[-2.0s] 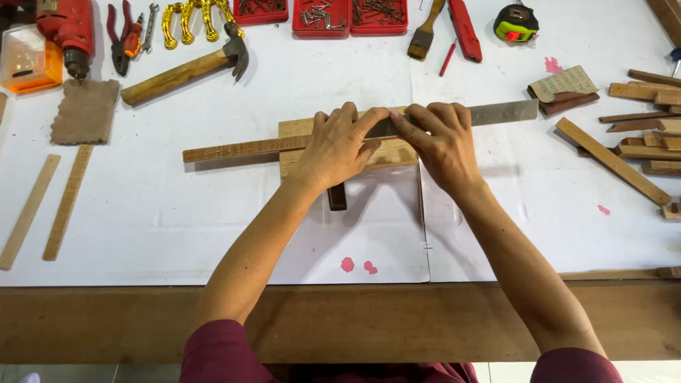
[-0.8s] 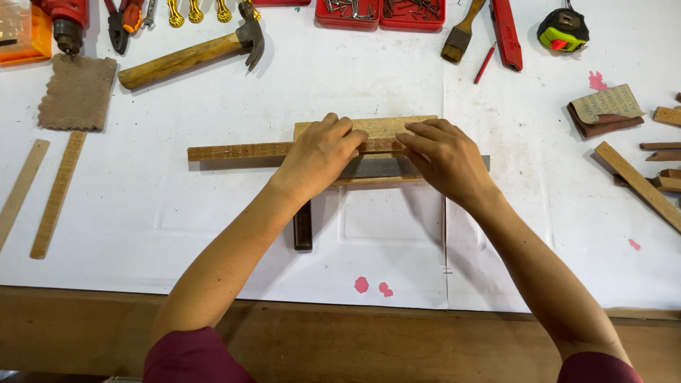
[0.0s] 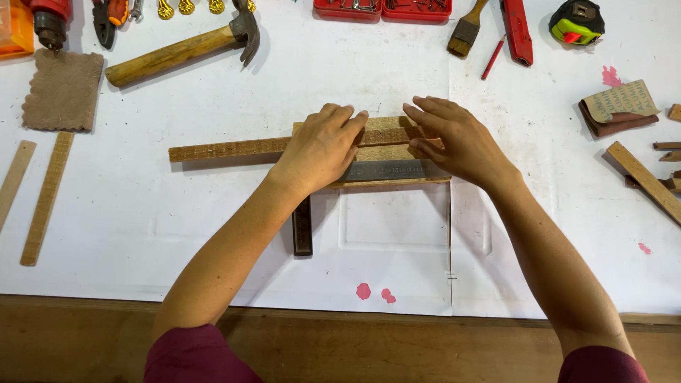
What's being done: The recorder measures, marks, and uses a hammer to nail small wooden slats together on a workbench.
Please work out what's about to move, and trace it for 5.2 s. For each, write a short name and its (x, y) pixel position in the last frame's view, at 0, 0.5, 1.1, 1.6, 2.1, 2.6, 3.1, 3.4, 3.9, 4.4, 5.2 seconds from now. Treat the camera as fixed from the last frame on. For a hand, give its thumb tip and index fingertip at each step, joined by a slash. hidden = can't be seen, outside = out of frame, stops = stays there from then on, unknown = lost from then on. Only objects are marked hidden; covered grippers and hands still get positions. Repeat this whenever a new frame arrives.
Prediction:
steel try square with dark handle: (375, 170) (375, 170) (370, 174) (361, 180) (333, 174) stops
long brown wooden slat: (302, 143) (308, 145) (313, 152) stops
left hand: (355, 148)/(361, 114) (357, 155)/(368, 120) (385, 187)/(407, 169) (359, 189)/(406, 175) (326, 184)/(364, 168) (327, 189)/(362, 170) (329, 192)/(363, 169) (326, 190)/(363, 169) (333, 188)/(369, 168) (344, 188)/(373, 172) (346, 183)/(367, 165)
right hand: (411, 146)/(406, 107) (417, 154)/(419, 121) (468, 186)/(462, 166) (475, 186)/(454, 166) (443, 182)/(423, 166) (434, 190)/(426, 177) (429, 188)/(426, 175) (431, 191)/(426, 175) (430, 202)/(429, 183) (417, 212)/(429, 178) (407, 212)/(419, 173)

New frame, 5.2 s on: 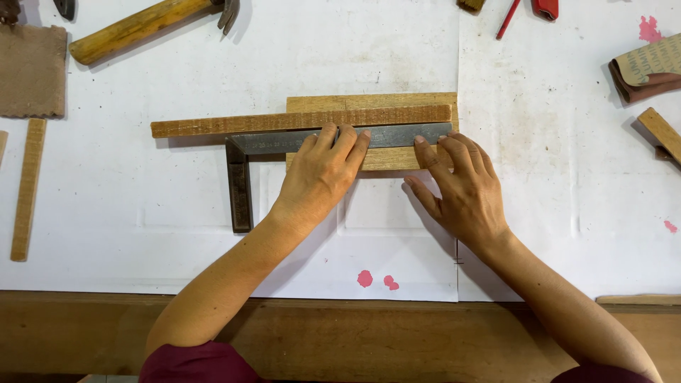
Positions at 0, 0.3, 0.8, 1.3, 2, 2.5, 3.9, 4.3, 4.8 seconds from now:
steel try square with dark handle: (322, 139) (325, 138) (322, 139) (320, 138) (301, 149) stops
short red pencil: (509, 17) (509, 17) (509, 17) (509, 17) (509, 17) (509, 17) (468, 0) (392, 57) (338, 120)
left hand: (340, 152)/(362, 132) (345, 152)/(367, 130) (344, 151)/(362, 129) (353, 148)/(371, 126) (411, 106)/(434, 83) (484, 20)/(502, 11) (447, 26)/(460, 1) (378, 75)/(388, 69) (358, 116)/(352, 108)
right hand: (407, 182)/(421, 139) (391, 184)/(403, 137) (383, 182)/(399, 137) (384, 174)/(396, 135) (448, 117)/(458, 81) (514, 43)/outside (464, 43)/(470, 2) (401, 94)/(397, 60) (369, 124)/(360, 98)

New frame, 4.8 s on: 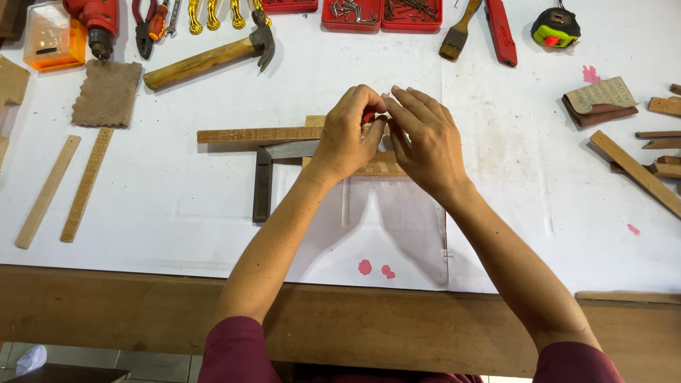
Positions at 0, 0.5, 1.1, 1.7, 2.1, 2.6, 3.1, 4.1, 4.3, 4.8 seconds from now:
short red pencil: (369, 115) (351, 130) (356, 128) (354, 130) (353, 130) (353, 135) (354, 138) (354, 140) (363, 148) (347, 141)
left hand: (384, 117)/(380, 108) (367, 123)/(367, 121) (364, 130)/(371, 128) (362, 134)/(368, 134) (362, 132)/(366, 137) (363, 140)/(364, 142) (363, 144)/(363, 146) (361, 146)/(362, 150) (370, 150)/(369, 151) (357, 141)/(358, 146)
right hand: (393, 124)/(387, 101) (377, 156)/(373, 128) (369, 181)/(372, 151) (372, 184)/(383, 149) (377, 172)/(386, 144) (380, 166)/(382, 148) (380, 167)/(383, 157) (362, 197)/(383, 158) (362, 196)/(383, 158) (372, 194)/(384, 157)

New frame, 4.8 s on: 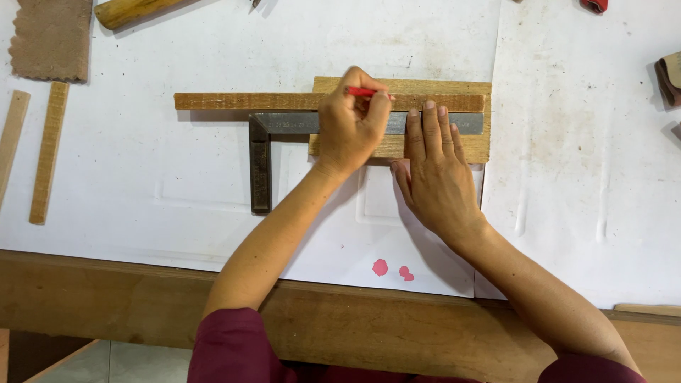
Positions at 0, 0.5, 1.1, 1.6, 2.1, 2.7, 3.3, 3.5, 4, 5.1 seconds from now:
left hand: (381, 91)/(382, 98) (388, 95)/(387, 101) (381, 93)/(383, 101) (381, 96)/(378, 105) (382, 94)/(379, 101) (380, 96)/(378, 103) (382, 98)/(381, 105) (382, 97)/(389, 103) (387, 101)/(388, 106) (390, 103)/(392, 109)
right hand: (397, 161)/(416, 113) (388, 167)/(401, 121) (386, 167)/(399, 120) (395, 168)/(416, 122) (396, 170)/(415, 123) (398, 171)/(410, 122) (388, 176)/(387, 130) stops

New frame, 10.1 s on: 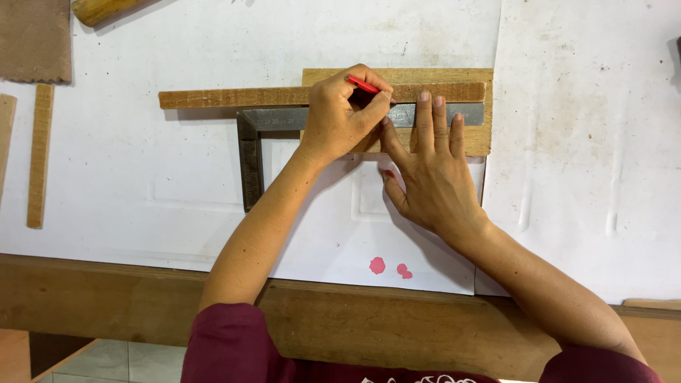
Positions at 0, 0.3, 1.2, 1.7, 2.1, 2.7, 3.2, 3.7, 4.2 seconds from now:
steel try square with dark handle: (343, 117) (343, 117) (343, 117) (343, 117) (343, 117) (343, 117) (350, 117) (323, 114) (327, 103)
short red pencil: (369, 88) (369, 90) (370, 89) (366, 84) (367, 86) (348, 66) (337, 112) (237, 135) (231, 136)
left hand: (387, 93)/(386, 95) (387, 94)/(387, 96) (388, 93)/(388, 97) (384, 86)/(386, 91) (386, 89)/(387, 93) (368, 67)/(377, 58) (353, 122)/(361, 100) (270, 158)/(249, 133) (262, 155)/(239, 133)
right hand: (385, 171)/(387, 118) (385, 171)/(387, 119) (383, 173)/(386, 118) (380, 175)/(386, 115) (379, 175)/(385, 117) (380, 173)/(386, 114) (378, 166)/(383, 111) (305, 166)/(285, 128) (298, 125)/(272, 104)

